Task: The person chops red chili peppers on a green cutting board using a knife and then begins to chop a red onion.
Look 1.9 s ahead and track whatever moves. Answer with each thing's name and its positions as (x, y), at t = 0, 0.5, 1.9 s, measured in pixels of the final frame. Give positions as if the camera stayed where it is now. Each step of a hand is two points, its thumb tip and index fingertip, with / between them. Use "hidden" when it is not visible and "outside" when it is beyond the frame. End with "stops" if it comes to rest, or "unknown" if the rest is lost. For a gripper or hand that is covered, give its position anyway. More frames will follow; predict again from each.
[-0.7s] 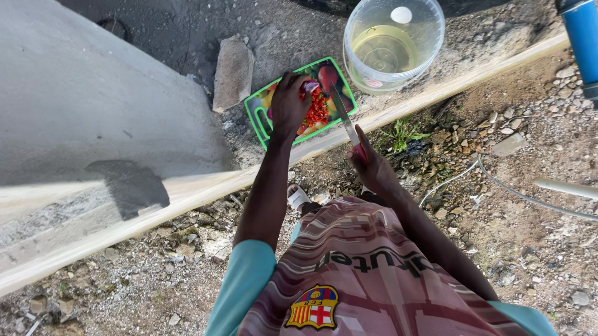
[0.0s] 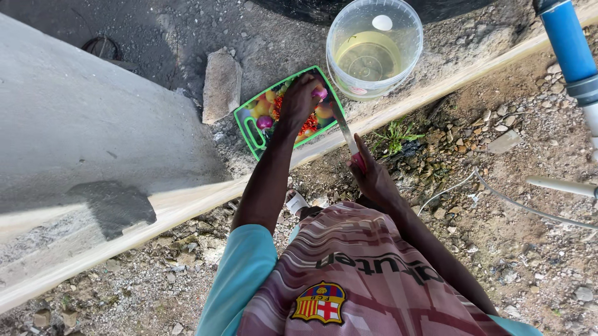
knife with red handle: (347, 133) (304, 139) (287, 138)
left hand: (320, 99)/(320, 90) (263, 133)/(259, 119) (274, 136)/(266, 129)
right hand: (349, 165)/(359, 133) (317, 170)/(318, 138) (303, 162)/(293, 136)

